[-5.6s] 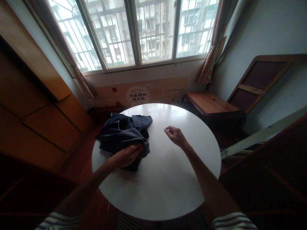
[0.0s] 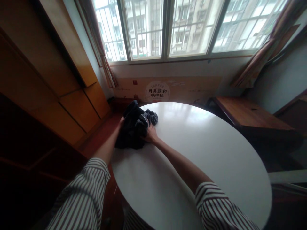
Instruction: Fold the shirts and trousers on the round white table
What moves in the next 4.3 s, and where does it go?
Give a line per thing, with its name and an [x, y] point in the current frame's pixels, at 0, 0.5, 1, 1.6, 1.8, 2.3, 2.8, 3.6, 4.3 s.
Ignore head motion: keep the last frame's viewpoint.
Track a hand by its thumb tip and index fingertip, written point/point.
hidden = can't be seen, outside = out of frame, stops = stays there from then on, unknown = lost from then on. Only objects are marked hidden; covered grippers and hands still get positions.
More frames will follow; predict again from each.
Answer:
black trousers: [129, 128] [131, 123] [130, 122] [135, 123] stops
right hand: [139, 137]/[146, 120] [142, 129]/[145, 117] [163, 148]/[160, 139] [200, 141]/[209, 151] [196, 142]/[206, 151] [186, 152]/[186, 140] [180, 165]/[181, 140] unknown

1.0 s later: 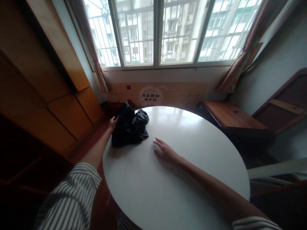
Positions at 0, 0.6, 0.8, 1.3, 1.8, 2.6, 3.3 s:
left hand: [121, 112]/[124, 115] [164, 149]/[165, 145] [157, 146]/[157, 145] [160, 155]/[164, 142] [161, 166]/[161, 143] [161, 165]/[160, 142] [161, 166]/[159, 141]
right hand: [156, 151]/[153, 142] [189, 142]/[197, 151] [186, 143]/[194, 152] [177, 153]/[177, 142] [172, 166]/[173, 142] unknown

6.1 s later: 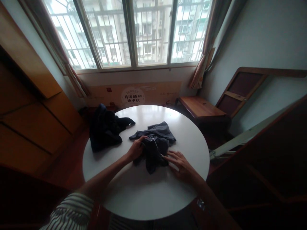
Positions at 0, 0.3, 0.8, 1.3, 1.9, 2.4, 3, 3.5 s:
gray-blue polo shirt: [155, 144] [153, 139] [150, 131] [161, 147] [160, 149] [165, 155] stops
right hand: [170, 165]/[162, 156] [170, 157]/[176, 139] [179, 118]/[173, 114] [180, 163]/[180, 163] [158, 146]/[155, 146] [147, 141]/[148, 140] [157, 127]/[153, 123] [156, 131]/[156, 131]

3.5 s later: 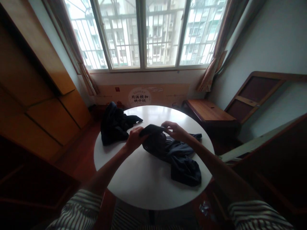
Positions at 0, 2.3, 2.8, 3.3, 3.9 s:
gray-blue polo shirt: [172, 152] [162, 157] [160, 152] [153, 134] [153, 132]
left hand: [150, 133]/[145, 133] [164, 142]/[165, 139] [138, 138]/[135, 141] [144, 123]/[145, 121] [138, 152]/[140, 152]

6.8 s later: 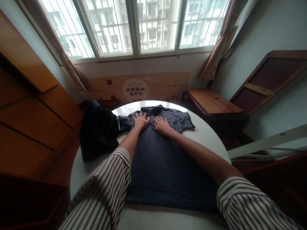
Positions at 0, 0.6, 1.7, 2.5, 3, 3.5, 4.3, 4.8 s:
gray-blue polo shirt: [158, 157] [158, 157] [157, 163] [162, 164] [162, 165] [159, 168] [159, 168] hidden
left hand: [150, 118]/[145, 114] [143, 184]/[147, 177] [106, 214]/[112, 215] [154, 145]/[153, 136] [154, 145]/[153, 136] [154, 145]/[153, 136] [137, 136]/[141, 132] unknown
right hand: [154, 124]/[154, 120] [207, 221]/[196, 198] unknown

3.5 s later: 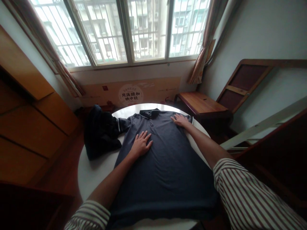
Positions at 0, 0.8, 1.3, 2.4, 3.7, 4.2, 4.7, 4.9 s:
gray-blue polo shirt: [159, 160] [159, 160] hidden [159, 158] [158, 155] [158, 153] [159, 158] [160, 161]
left hand: [152, 142]/[151, 134] [137, 134]/[140, 131] unknown
right hand: [171, 118]/[174, 115] [145, 142]/[147, 134] [145, 142]/[147, 134] [162, 217]/[151, 189] [223, 175]/[208, 169] [234, 182]/[225, 185] [217, 184]/[210, 187] [190, 154]/[185, 160]

